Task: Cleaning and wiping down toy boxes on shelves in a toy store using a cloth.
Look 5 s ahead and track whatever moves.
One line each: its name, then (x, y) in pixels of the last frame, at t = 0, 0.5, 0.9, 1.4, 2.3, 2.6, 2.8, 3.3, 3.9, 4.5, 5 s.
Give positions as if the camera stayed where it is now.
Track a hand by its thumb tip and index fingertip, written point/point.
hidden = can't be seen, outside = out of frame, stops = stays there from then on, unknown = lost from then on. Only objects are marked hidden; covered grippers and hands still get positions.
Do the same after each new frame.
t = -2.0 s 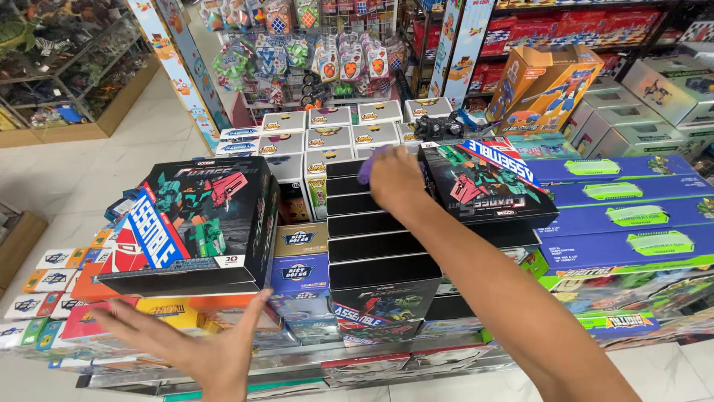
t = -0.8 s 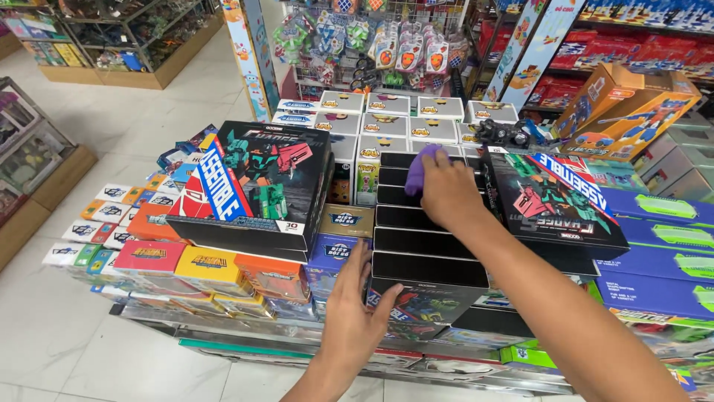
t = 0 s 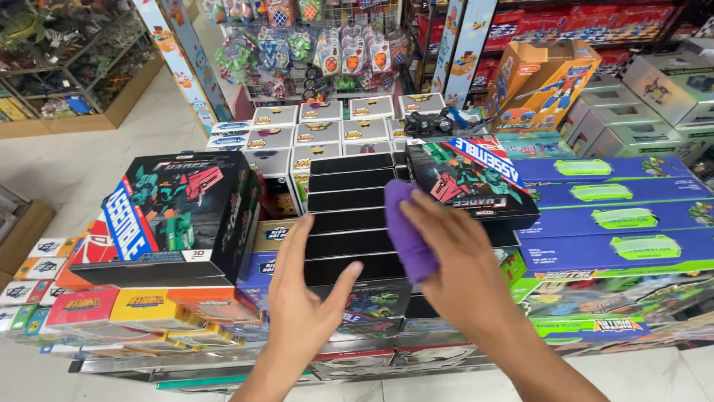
purple cloth: (407, 231) (542, 188) (446, 186) (401, 204) (465, 175) (426, 157) (388, 161) (400, 200) (548, 184) (528, 209) (553, 186)
black Assemble robot box: (469, 179) (477, 164) (374, 144) (332, 222) (328, 228) (330, 228) (332, 229) (332, 229) (436, 160) (461, 173) (456, 173)
left hand: (358, 267)/(312, 216) (451, 174)/(426, 163) (335, 170)/(330, 150) (286, 261)/(275, 229) (291, 260)/(274, 232) (292, 260)/(274, 231) (294, 259)/(277, 231) (294, 259)/(278, 230) (393, 176)/(379, 158) (423, 183)/(407, 168) (334, 195)/(297, 150)
right hand: (428, 252)/(417, 202) (536, 188)/(536, 170) (471, 195)/(461, 156) (437, 228)/(417, 191) (464, 196)/(465, 166) (428, 178)/(412, 153) (411, 175)/(402, 156) (434, 215)/(398, 182) (565, 200)/(547, 168) (532, 209)/(523, 202) (531, 194)/(521, 164)

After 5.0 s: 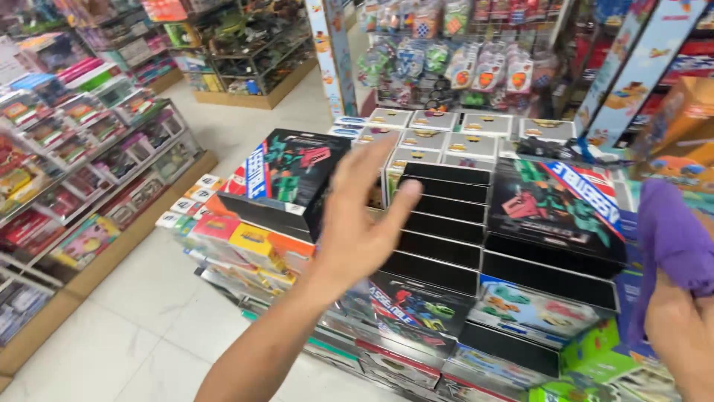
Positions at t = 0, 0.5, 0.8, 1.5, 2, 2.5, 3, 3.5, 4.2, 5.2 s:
purple cloth: (673, 246) (336, 249) (314, 254) (463, 241) (642, 249) (620, 258) (620, 259) (622, 260) (527, 214) (633, 263)
black Assemble robot box: (284, 170) (296, 174) (299, 173) (424, 156) (438, 168) (443, 169) (449, 164) (451, 163) (450, 160) (516, 179)
black Assemble robot box: (290, 201) (303, 202) (305, 199) (416, 187) (430, 198) (434, 195) (433, 186) stops
left hand: (406, 185)/(386, 139) (254, 170)/(253, 172) (256, 170)/(251, 172) (387, 161)/(372, 166) (397, 166)/(394, 177) (407, 171)/(392, 163) (427, 222)/(402, 151) (429, 219)/(403, 150) (428, 186)/(418, 169) (409, 210)/(381, 164)
right hand: (637, 246)/(635, 210) (336, 247)/(328, 234) (313, 253)/(303, 248) (462, 239)/(454, 229) (644, 246)/(630, 229) (615, 259)/(591, 249) (617, 258)/(601, 245) (622, 263)/(608, 247) (534, 214)/(519, 201) (628, 260)/(624, 235)

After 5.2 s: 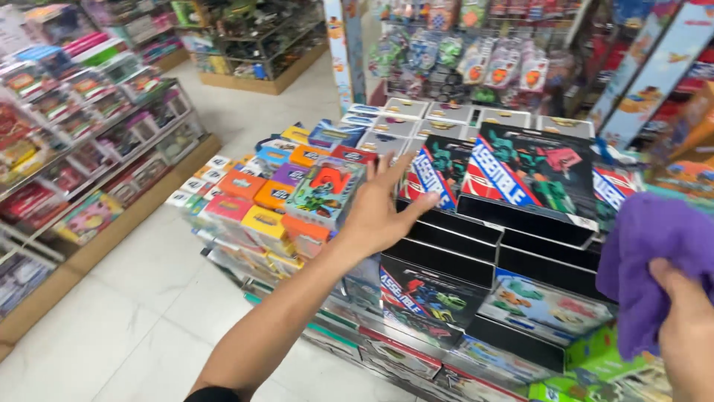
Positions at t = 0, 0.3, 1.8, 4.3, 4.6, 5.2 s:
purple cloth: (653, 262) (474, 228) (352, 199) (379, 336) (331, 211) (326, 205)
holographic robot box with red Z: (325, 190) (325, 190) (247, 150) (288, 176) stops
left hand: (430, 200)/(403, 153) (327, 231)/(266, 182) (256, 186)/(199, 163) (249, 194)/(224, 175) (255, 251)/(217, 220) (270, 252)/(238, 224)
right hand: (647, 260)/(644, 235) (473, 245)/(484, 191) (363, 217)/(351, 167) (422, 335)/(427, 309) (318, 240)/(324, 198) (325, 232)/(322, 194)

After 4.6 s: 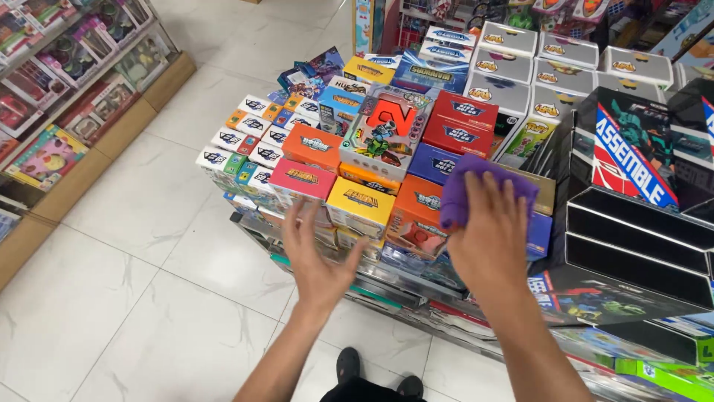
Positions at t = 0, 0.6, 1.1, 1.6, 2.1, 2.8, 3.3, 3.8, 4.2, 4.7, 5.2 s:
purple cloth: (480, 190) (461, 179) (295, 157) (295, 174) (203, 132) (260, 117) (272, 116) (211, 149) (260, 114) (233, 154) (240, 130)
left hand: (364, 239)/(315, 200) (368, 233)/(332, 200) (358, 229)/(312, 193) (319, 242)/(293, 206) (189, 134)/(205, 121) (215, 132)/(236, 119) (217, 132)/(238, 119) (217, 134)/(241, 124) (219, 133)/(243, 126) (274, 80)/(287, 70) (284, 96)/(298, 81)
right hand: (452, 227)/(472, 171) (459, 215)/(456, 163) (313, 186)/(283, 136) (305, 208)/(283, 162) (211, 157)/(192, 115) (248, 135)/(256, 102) (252, 139)/(259, 103) (218, 173)/(216, 128) (243, 133)/(248, 101) (214, 177)/(218, 139) (223, 140)/(240, 121)

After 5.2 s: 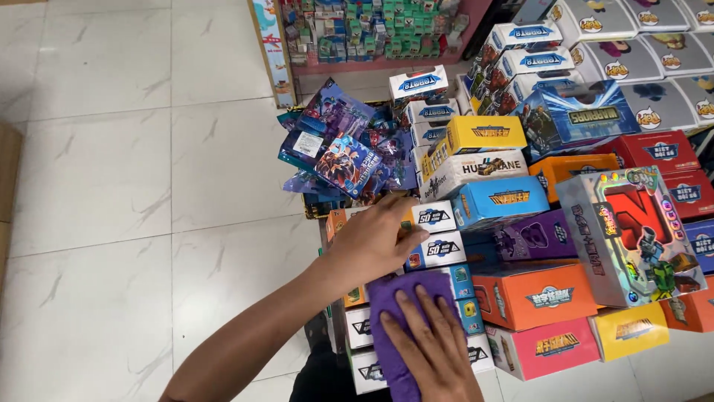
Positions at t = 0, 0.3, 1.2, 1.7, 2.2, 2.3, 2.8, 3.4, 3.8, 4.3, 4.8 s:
purple cloth: (411, 324) (412, 320) (416, 321) (419, 321) (420, 320) (420, 318) (433, 293) (439, 295) (435, 304) (433, 291) (424, 249)
white Hurricane toy box: (488, 168) (488, 168) (488, 168) (498, 176) (499, 175) (501, 176) (496, 175) (487, 168) (502, 168) (490, 164) (507, 161)
light blue toy box: (504, 199) (509, 199) (526, 237) stops
left hand: (425, 234)/(415, 197) (494, 233)/(482, 173) (520, 232)/(506, 190) (491, 196)/(477, 152) (489, 195)/(466, 159) (487, 191)/(461, 155) (429, 231)/(414, 214) (443, 198)/(421, 182) (469, 189)/(460, 156) (460, 189)/(445, 160) (471, 187)/(460, 149)
right hand: (400, 354)/(394, 308) (393, 355)/(391, 310) (396, 357)/(390, 319) (394, 362)/(394, 316) (397, 362)/(395, 315) (406, 365)/(396, 315) (414, 339)/(407, 284) (416, 323)/(418, 295) (414, 325)/(413, 303) (406, 308)/(408, 285) (406, 285)/(408, 227)

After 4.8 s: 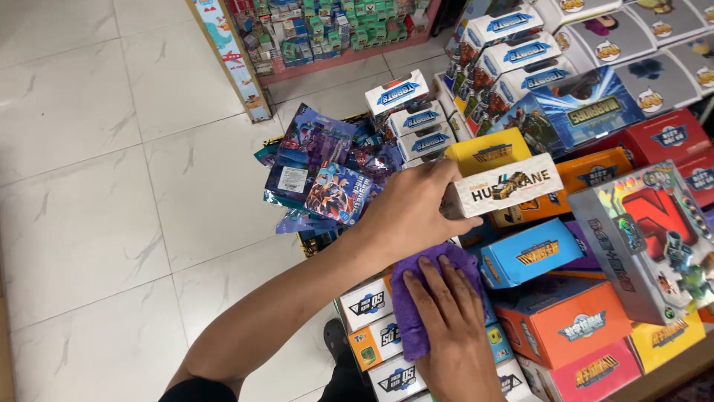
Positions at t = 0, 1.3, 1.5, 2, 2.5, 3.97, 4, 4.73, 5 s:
purple cloth: (435, 293) (442, 311) (442, 307) (439, 304) (438, 303) (528, 246) (515, 242) (528, 232) (520, 349)
white Hurricane toy box: (508, 186) (538, 228) (523, 233) (506, 229) stops
yellow toy box: (489, 153) (489, 153) (489, 153) (499, 166) (504, 167) (560, 212) (558, 211) (498, 247) (498, 247)
left hand: (474, 224)/(455, 183) (512, 262)/(484, 225) (500, 255)/(470, 229) (491, 194)/(474, 149) (486, 194)/(468, 155) (476, 196)/(476, 170) (474, 193)/(474, 171) (450, 169)/(451, 178) (330, 128)/(328, 116)
right hand: (422, 332)/(414, 274) (430, 333)/(424, 282) (429, 328)/(424, 280) (429, 338)/(418, 290) (426, 337)/(416, 290) (523, 279)/(520, 218) (517, 276)/(506, 217) (552, 256)/(529, 196) (512, 383)/(504, 321)

